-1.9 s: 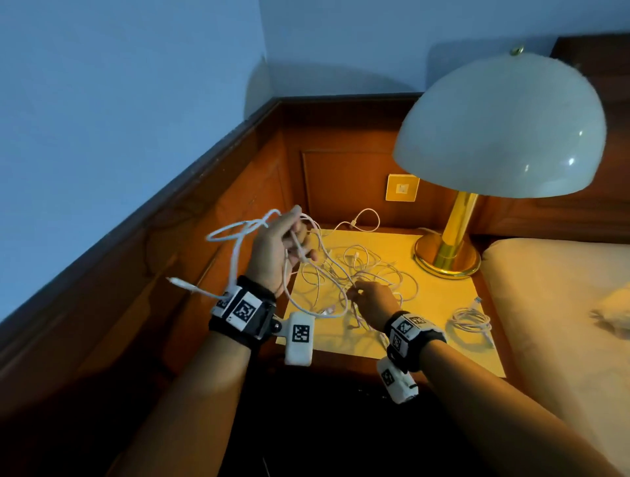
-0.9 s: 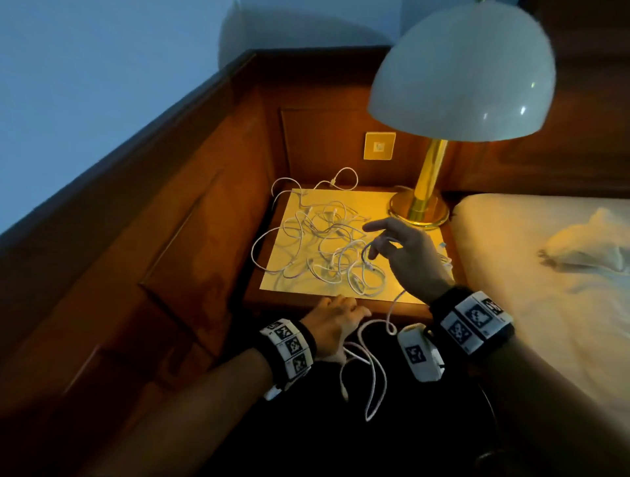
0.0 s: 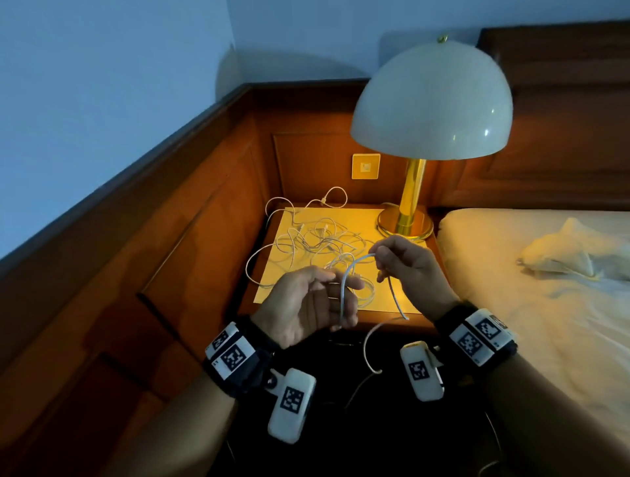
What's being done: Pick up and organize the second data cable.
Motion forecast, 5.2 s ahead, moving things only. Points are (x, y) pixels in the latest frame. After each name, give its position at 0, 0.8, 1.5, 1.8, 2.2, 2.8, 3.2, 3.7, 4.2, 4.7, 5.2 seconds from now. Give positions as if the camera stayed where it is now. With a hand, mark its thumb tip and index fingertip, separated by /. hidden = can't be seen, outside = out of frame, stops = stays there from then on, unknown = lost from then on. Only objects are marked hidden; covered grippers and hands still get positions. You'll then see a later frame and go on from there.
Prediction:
white data cable: (352, 268) (339, 266) (348, 266) (351, 271) (326, 247) (337, 271) (339, 252) (341, 249) (335, 268) (344, 235) (341, 265)
left hand: (338, 275)/(363, 292) (351, 223)/(365, 235) (353, 225)/(370, 276) (352, 228)/(375, 253) (345, 235)/(354, 229) (349, 241)/(376, 271) (351, 231)/(372, 235) (354, 253)/(352, 277) (351, 234)/(377, 262) (357, 247)/(364, 245) (357, 241)/(370, 272)
right hand: (379, 248)/(371, 254) (340, 278)/(338, 288) (352, 243)/(356, 242) (356, 241)/(345, 246) (327, 279)/(330, 292) (354, 244)/(357, 241) (339, 274)/(336, 294) (341, 275)/(350, 278) (360, 236)/(355, 235) (343, 281)/(346, 289) (362, 242)/(361, 245)

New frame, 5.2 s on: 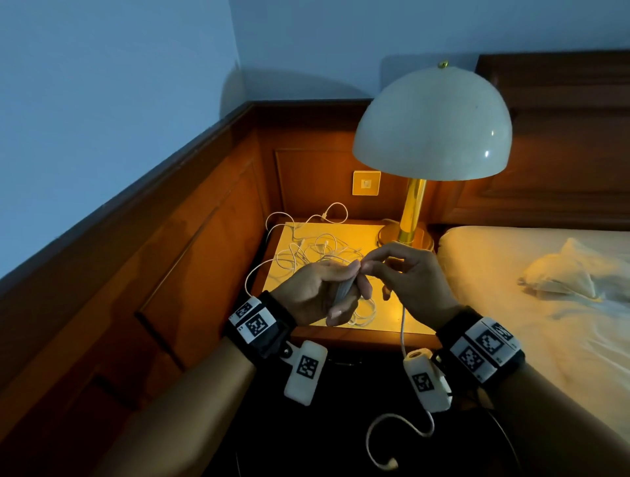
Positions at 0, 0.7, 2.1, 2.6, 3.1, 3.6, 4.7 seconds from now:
white data cable: (345, 287) (341, 245) (348, 273) (348, 267) (342, 254) (344, 275) (361, 280)
left hand: (361, 262)/(374, 295) (355, 256)/(360, 264) (357, 262)/(353, 289) (350, 241)/(365, 247) (358, 272)/(342, 282) (357, 242)/(354, 289) (355, 234)/(363, 274)
right hand: (365, 264)/(365, 267) (349, 285)/(348, 292) (370, 268)/(361, 266) (363, 269)/(353, 278) (343, 315)/(337, 315) (349, 278)/(341, 262) (369, 256)/(365, 271)

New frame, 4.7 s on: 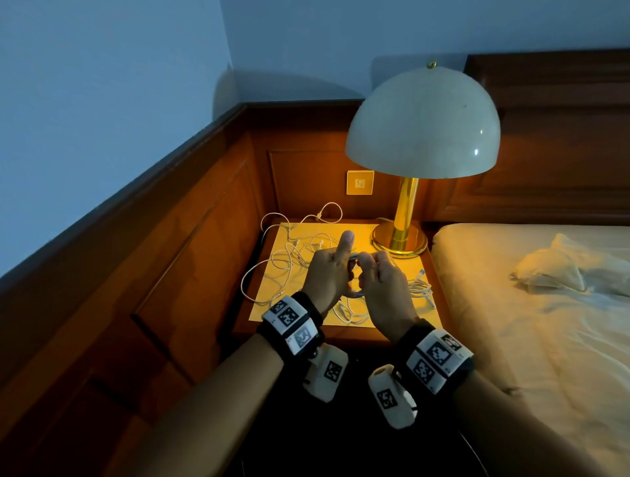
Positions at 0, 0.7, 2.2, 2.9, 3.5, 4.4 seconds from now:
white data cable: (354, 277) (348, 269) (360, 271) (367, 256) (360, 261) (387, 265)
left hand: (348, 232)/(356, 272) (344, 240)/(343, 259) (358, 233)/(370, 250) (371, 261)/(363, 262) (363, 261)/(358, 266) (382, 254)/(388, 285)
right hand: (362, 254)/(358, 269) (376, 253)/(364, 250) (374, 240)/(362, 254) (379, 244)/(369, 247) (371, 248)/(371, 268) (390, 244)/(378, 248)

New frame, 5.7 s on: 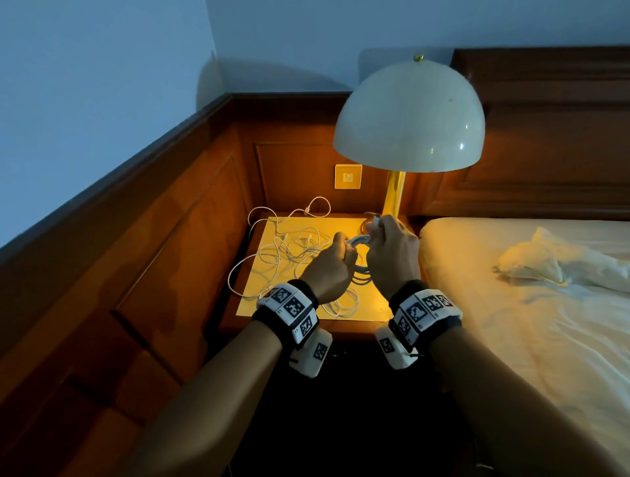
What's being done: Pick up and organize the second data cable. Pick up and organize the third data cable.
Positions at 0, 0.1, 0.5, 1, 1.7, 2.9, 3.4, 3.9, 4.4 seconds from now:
white data cable: (360, 258) (361, 257) (366, 261) (374, 270) (379, 268) (377, 246) (376, 246) (369, 253) (373, 252)
left hand: (356, 245)/(352, 249) (356, 242)/(352, 250) (362, 246)/(360, 259) (370, 261)/(360, 262) (369, 268)/(363, 289) (332, 289)/(328, 263) (330, 293)/(323, 273) (329, 292)/(322, 272) (327, 285)/(321, 270)
right hand: (377, 225)/(372, 233) (373, 227)/(368, 231) (386, 223)/(381, 229) (388, 235)/(383, 242) (385, 232)/(382, 241) (383, 262)/(383, 255) (372, 267)/(375, 261) (370, 264)/(375, 260) (355, 285)/(354, 287)

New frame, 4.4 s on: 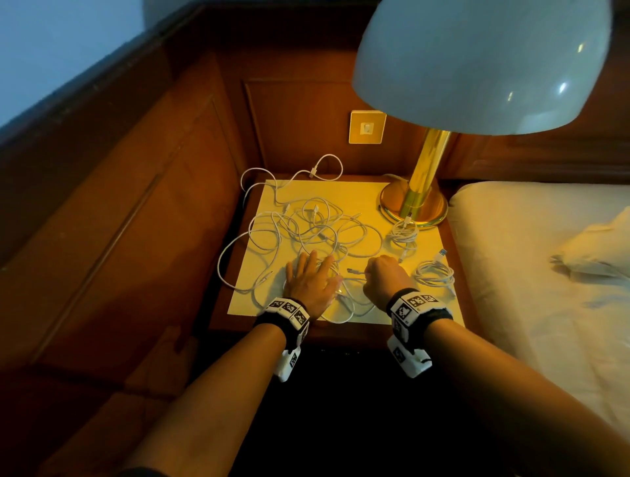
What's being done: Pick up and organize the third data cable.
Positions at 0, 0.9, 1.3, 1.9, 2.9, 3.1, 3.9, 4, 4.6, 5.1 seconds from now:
white data cable: (352, 285) (304, 142) (310, 170) (334, 240) (323, 210) (327, 204) (201, 217) (234, 235) (334, 284) (376, 412)
left hand: (339, 278)/(330, 255) (273, 205)/(275, 200) (277, 117)/(293, 171) (304, 271)/(309, 234) (356, 301)/(333, 271) (355, 262)/(353, 280) (153, 188)/(182, 238) (203, 229)/(221, 270) (324, 308)/(321, 307) (335, 367)/(329, 388)
right hand: (374, 281)/(374, 284) (333, 174)/(331, 188) (325, 210)/(322, 215) (351, 235)/(348, 227) (360, 222)/(359, 228) (348, 215)/(346, 218) (337, 291)/(330, 286) (348, 277)/(338, 282) (376, 265)/(372, 285) (393, 365)/(382, 356)

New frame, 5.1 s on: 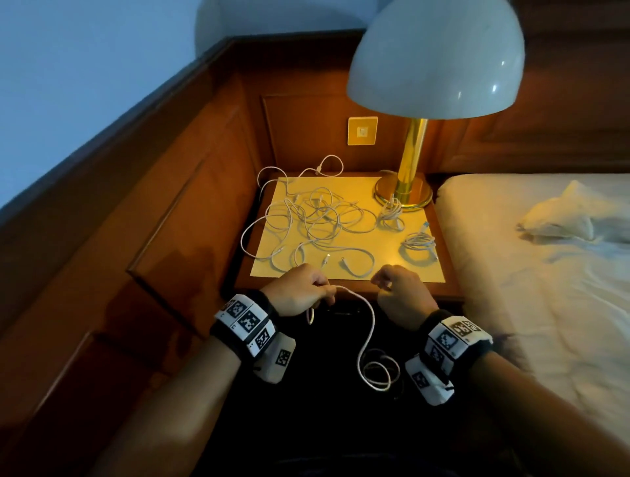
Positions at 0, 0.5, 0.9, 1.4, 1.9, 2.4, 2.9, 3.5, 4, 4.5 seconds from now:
white data cable: (369, 329) (345, 314) (330, 260) (335, 257) (322, 248) (337, 245) (317, 232) (320, 249) (322, 234) (316, 222)
left hand: (336, 289)/(332, 304) (311, 265)/(331, 253) (323, 239)/(335, 216) (345, 212)/(366, 242) (332, 202)/(370, 232) (331, 221)/(346, 234) (301, 194)/(329, 201) (321, 215)/(347, 219) (318, 180)/(348, 196) (295, 181)/(309, 190)
right hand: (381, 294)/(373, 289) (370, 292)/(363, 307) (340, 256)/(337, 269) (347, 246)/(337, 250) (354, 244)/(342, 245) (328, 256)/(335, 263) (346, 235)/(351, 241) (345, 240)/(348, 241) (332, 249)/(341, 264) (361, 241)/(361, 251)

